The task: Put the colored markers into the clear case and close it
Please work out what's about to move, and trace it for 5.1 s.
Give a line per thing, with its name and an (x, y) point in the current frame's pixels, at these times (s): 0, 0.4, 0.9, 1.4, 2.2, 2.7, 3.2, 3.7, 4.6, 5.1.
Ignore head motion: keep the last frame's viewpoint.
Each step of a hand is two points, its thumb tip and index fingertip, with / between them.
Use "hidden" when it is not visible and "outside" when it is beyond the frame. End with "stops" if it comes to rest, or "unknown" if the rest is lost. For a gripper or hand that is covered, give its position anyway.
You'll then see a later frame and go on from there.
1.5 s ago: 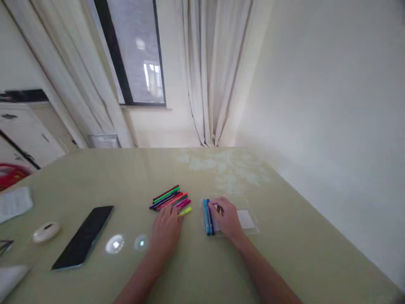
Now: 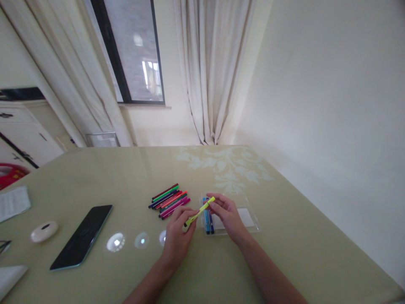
yellow marker: (199, 212) (222, 209) (214, 214) stops
magenta marker: (177, 209) (177, 209) (177, 209) (177, 209) (177, 209) (192, 209) (222, 210) (215, 215) (217, 222) (217, 222)
pink marker: (173, 207) (173, 207) (173, 207) (173, 207) (173, 207) (173, 207) (173, 207) (173, 207) (182, 209) (201, 244)
left hand: (195, 216)/(199, 212) (209, 237)/(213, 220) (206, 235)/(217, 223) (205, 236)/(218, 224) (194, 216)/(197, 212) (190, 211)/(190, 212) (212, 242)/(216, 222) (207, 235)/(219, 226) (178, 208)/(178, 211) (200, 241)/(192, 231)
right hand: (209, 203)/(206, 196) (223, 194)/(221, 189) (213, 202)/(210, 196) (212, 205)/(209, 203) (213, 202)/(209, 201) (206, 203)/(204, 201) (222, 192)/(220, 190) (215, 204)/(213, 207) (214, 200)/(212, 203) (208, 204)/(206, 204)

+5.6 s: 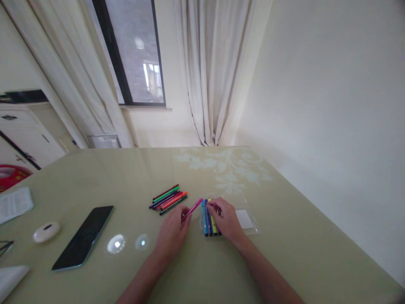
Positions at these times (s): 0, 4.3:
pink marker: (192, 210) (217, 231)
left hand: (190, 214)/(190, 215) (186, 274)/(189, 268)
right hand: (208, 205)/(205, 206) (213, 193)/(211, 195)

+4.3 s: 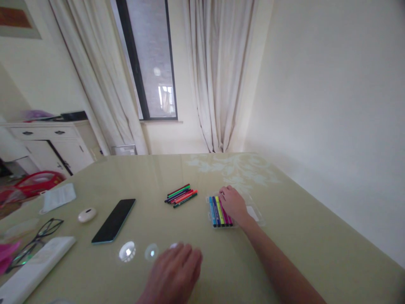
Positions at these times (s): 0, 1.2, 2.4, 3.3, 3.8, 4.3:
clear plastic marker case: (235, 211) (231, 211) (224, 213) (222, 219) stops
dark green marker: (185, 201) (228, 196) (223, 205) (215, 203) stops
orange marker: (185, 198) (185, 198) (185, 198) (187, 197) (188, 197) (215, 204)
left hand: (197, 257)/(199, 253) (221, 228)/(220, 215) (213, 232)/(227, 222) (181, 202)/(182, 199) (183, 200)/(183, 202) (211, 213)/(213, 216)
right hand: (221, 193)/(219, 196) (231, 187)/(229, 185) (224, 203)/(221, 200) (231, 198)/(230, 198) (231, 197)/(229, 196) (221, 193)/(217, 194)

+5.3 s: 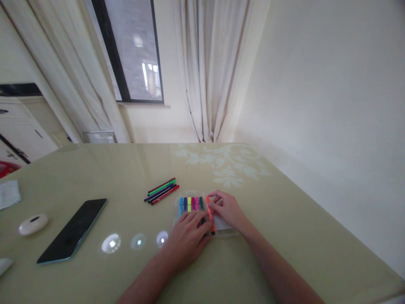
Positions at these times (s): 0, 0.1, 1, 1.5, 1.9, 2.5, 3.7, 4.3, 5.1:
red marker: (166, 195) (166, 195) (173, 193) (220, 198) (214, 213) stops
black marker: (162, 194) (162, 194) (162, 194) (162, 194) (162, 194) (162, 194) (219, 196) (213, 213) (210, 215)
left hand: (209, 235)/(214, 224) (210, 235)/(215, 226) (168, 196)/(169, 198) (211, 238)/(212, 213) (207, 236)/(217, 223) (200, 218)/(203, 207) (213, 237)/(211, 213) (209, 235)/(218, 221) (161, 197)/(160, 196)
right hand: (209, 204)/(207, 199) (209, 206)/(208, 206) (209, 197)/(209, 201) (222, 183)/(219, 187) (211, 201)/(211, 196) (212, 199)/(209, 195) (221, 184)/(221, 178) (213, 201)/(211, 203) (213, 197)/(213, 201)

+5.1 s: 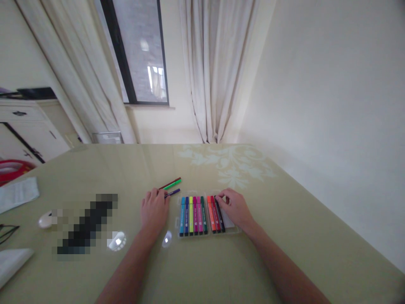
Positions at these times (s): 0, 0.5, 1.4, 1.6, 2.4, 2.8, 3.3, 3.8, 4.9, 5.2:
clear plastic marker case: (208, 215) (208, 215) (203, 214) (203, 215) (203, 215) (203, 215) (203, 215) (199, 214) stops
dark purple marker: (170, 195) (205, 201) (222, 211) (220, 212) (214, 208) stops
bright green marker: (171, 186) (171, 186) (171, 186) (171, 186) (170, 186) (187, 191) (210, 204) (226, 209) (220, 213) (219, 213)
left hand: (167, 196)/(166, 195) (199, 205)/(205, 202) (214, 234)/(220, 217) (213, 234)/(226, 224) (163, 196)/(165, 189) (180, 195)/(183, 197) (201, 210)/(207, 206) (214, 233)/(212, 209) (212, 232)/(223, 219) (214, 233)/(222, 220)
right hand: (218, 197)/(218, 201) (209, 197)/(207, 201) (219, 195)/(216, 193) (218, 200)/(215, 198) (218, 197)/(217, 201) (212, 197)/(210, 197) (211, 199)/(211, 194) (221, 189)/(219, 189) (215, 193)/(215, 195) (214, 198)/(215, 202)

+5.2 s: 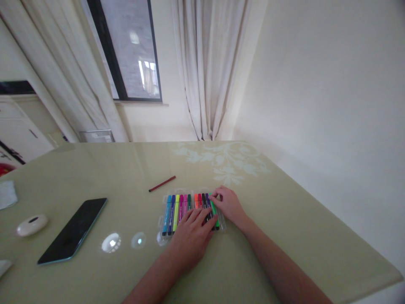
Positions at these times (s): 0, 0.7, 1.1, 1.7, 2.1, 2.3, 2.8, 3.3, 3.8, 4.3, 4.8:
brown marker: (162, 184) (161, 187) (205, 195) (221, 197) (218, 208) (218, 209) (218, 212) (218, 212) (217, 211) (214, 209) (214, 209)
left hand: (210, 231)/(218, 218) (152, 193)/(153, 193) (198, 208)/(200, 205) (215, 236)/(220, 213) (210, 230)/(217, 217) (210, 231)/(220, 217) (205, 229)/(219, 220) (209, 230)/(218, 218) (205, 230)/(220, 221) (171, 194)/(165, 190) (180, 193)/(182, 186)
right hand: (210, 196)/(211, 200) (211, 195)/(210, 199) (211, 188)/(208, 191) (220, 186)/(218, 180) (216, 194)/(211, 189) (216, 195)/(212, 190) (215, 200)/(210, 195) (218, 194)/(213, 194) (215, 196)/(212, 192) (217, 196)/(215, 190) (217, 186)/(216, 182)

